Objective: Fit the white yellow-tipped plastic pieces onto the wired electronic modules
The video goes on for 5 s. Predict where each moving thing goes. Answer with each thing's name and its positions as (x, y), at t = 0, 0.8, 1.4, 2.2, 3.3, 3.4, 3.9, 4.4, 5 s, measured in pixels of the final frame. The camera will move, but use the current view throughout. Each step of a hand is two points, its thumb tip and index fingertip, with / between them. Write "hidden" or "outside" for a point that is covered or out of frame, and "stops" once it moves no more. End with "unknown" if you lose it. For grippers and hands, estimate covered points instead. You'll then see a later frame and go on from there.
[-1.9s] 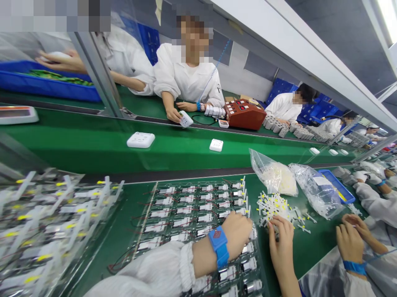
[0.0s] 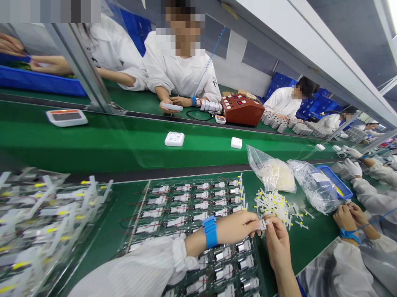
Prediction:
wired electronic module: (261, 225) (257, 224) (257, 225) (248, 232) hidden hidden hidden hidden hidden
white yellow-tipped plastic piece: (265, 224) (264, 228) (262, 223) (250, 226) hidden hidden hidden hidden hidden
left hand: (260, 223)/(257, 238) (258, 225)/(255, 229) (257, 224)/(254, 231) (246, 242)/(238, 242) (236, 235)/(234, 234) (236, 234)/(235, 234) (241, 251)/(238, 251) (241, 258)/(238, 259) (255, 240)/(252, 237)
right hand: (269, 223)/(264, 225) (267, 225)/(265, 233) (265, 225)/(263, 232) (254, 228)/(252, 233) (269, 228)/(267, 228) (269, 233)/(265, 227) (265, 231)/(264, 230) (267, 231)/(268, 229) (270, 230)/(270, 223)

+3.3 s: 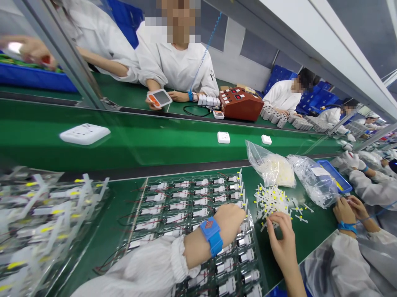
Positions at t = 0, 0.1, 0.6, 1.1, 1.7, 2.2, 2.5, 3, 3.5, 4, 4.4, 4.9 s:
white yellow-tipped plastic piece: hidden hidden (265, 219) (267, 223) (264, 221) (268, 222) (268, 219) (266, 218) (267, 217) (269, 223) (265, 224) (251, 225)
left hand: (237, 229)/(234, 228) (237, 228)/(235, 228) (241, 245)/(239, 245) (241, 251)/(239, 253) (255, 234)/(252, 232) (256, 234)/(255, 233) (257, 235)/(255, 234) (257, 233)/(255, 234) (259, 233)/(256, 236) (261, 227)/(257, 229) (258, 231)/(255, 235) (240, 240)/(245, 240)
right hand: (269, 222)/(267, 223) (268, 227)/(265, 222) (265, 225)/(264, 224) (267, 225)/(267, 223) (269, 224)/(270, 218) (269, 226)/(272, 219) (270, 224)/(274, 219) (268, 224)/(273, 221) (268, 223)/(275, 226) (275, 220)/(271, 225) (266, 226)/(266, 236) (272, 222)/(270, 228)

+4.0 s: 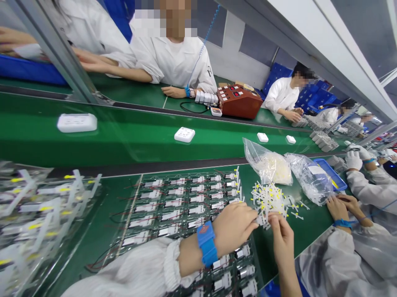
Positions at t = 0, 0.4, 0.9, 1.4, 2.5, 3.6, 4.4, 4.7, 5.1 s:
white yellow-tipped plastic piece: (265, 219) (262, 221) (248, 221) (252, 231) hidden hidden hidden hidden hidden
wired electronic module: hidden hidden hidden hidden hidden (254, 248) (263, 238) stops
white yellow-tipped plastic piece: hidden hidden hidden hidden (266, 213) (271, 223) (272, 230) stops
left hand: (258, 224)/(253, 226) (255, 228)/(252, 231) (236, 236)/(242, 236) (241, 230)/(243, 233) (238, 259)/(236, 258) (250, 251)/(245, 246) (260, 244)/(257, 242) stops
right hand: (271, 217)/(267, 222) (263, 223)/(262, 232) (268, 219)/(267, 225) (274, 223)/(272, 228) (268, 218)/(264, 213) (272, 224)/(273, 216) (276, 225)/(269, 227) stops

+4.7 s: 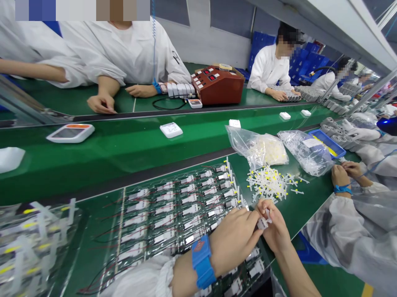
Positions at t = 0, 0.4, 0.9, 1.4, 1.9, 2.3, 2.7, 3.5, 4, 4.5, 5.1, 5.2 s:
wired electronic module: (262, 224) (263, 224) (264, 224) (264, 224) (257, 214) (256, 210) (256, 214) (255, 214) (247, 233) (241, 227) hidden hidden
white yellow-tipped plastic piece: (268, 215) (268, 215) (267, 215) (266, 216) (261, 210) (260, 206) (260, 208) (259, 210) (250, 225) (242, 225) stops
left hand: (260, 230)/(259, 226) (260, 230)/(259, 228) (261, 230)/(259, 229) (261, 230)/(259, 230) (254, 218)/(252, 220) (253, 213)/(252, 219) (253, 210)/(248, 229) (252, 209)/(249, 226) (242, 207)/(236, 215) (243, 210)/(238, 215) (240, 246)/(239, 248) (239, 258)/(238, 259)
right hand: (270, 210)/(265, 213) (269, 210)/(264, 213) (270, 211)/(265, 212) (269, 211)/(265, 211) (267, 206)/(264, 218) (265, 207)/(259, 212) (264, 210)/(259, 218) (270, 209)/(259, 210) (255, 227)/(254, 220) (251, 228)/(250, 222) (272, 209)/(267, 204) (271, 207)/(264, 202)

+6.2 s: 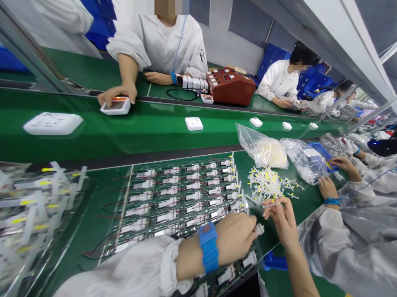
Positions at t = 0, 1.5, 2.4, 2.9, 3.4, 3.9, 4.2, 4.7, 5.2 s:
wired electronic module: (259, 230) (264, 214) (261, 217) (262, 215) (262, 217) (259, 220) (255, 226) (250, 238) (245, 242)
white yellow-tipped plastic piece: (272, 204) (279, 208) (271, 214) (269, 208) (268, 210) (266, 212) (259, 217) (257, 231) (252, 232)
left hand: (255, 234)/(251, 235) (265, 224)/(258, 227) (260, 221)/(252, 234) (261, 217)/(250, 233) (261, 216)/(253, 233) (259, 220)/(251, 239) (258, 232)/(237, 254) (250, 221)/(239, 238) (249, 213)/(244, 225)
right hand: (278, 205)/(276, 205) (275, 213)/(278, 206) (272, 216)/(269, 214) (272, 211)/(271, 211) (271, 211)/(269, 223) (267, 217)/(264, 220) (259, 228)/(262, 210) (255, 239)/(254, 227) (249, 244)/(243, 242)

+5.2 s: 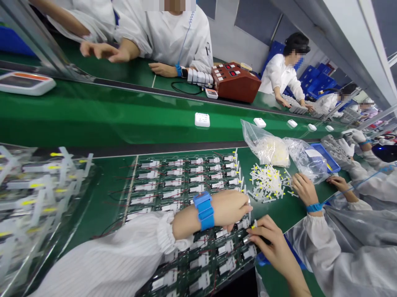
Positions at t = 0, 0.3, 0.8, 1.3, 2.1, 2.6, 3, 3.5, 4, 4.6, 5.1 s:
wired electronic module: (247, 235) (245, 232) (244, 227) (240, 218) stops
white yellow-tipped plastic piece: (254, 226) (252, 226) (252, 225) (247, 216) stops
left hand: (253, 208)/(247, 219) (252, 210)/(246, 221) (249, 205)/(245, 216) (230, 169)/(230, 178) (223, 213)/(223, 199) unknown
right hand: (251, 237)/(244, 235) (249, 235)/(245, 235) (256, 233)/(257, 232) (243, 262)/(250, 226) (236, 254)/(253, 217) (280, 216)/(266, 214) (276, 213)/(269, 219) (286, 214)/(280, 234) (264, 204)/(261, 202) (266, 198)/(261, 199) (266, 200)/(263, 197)

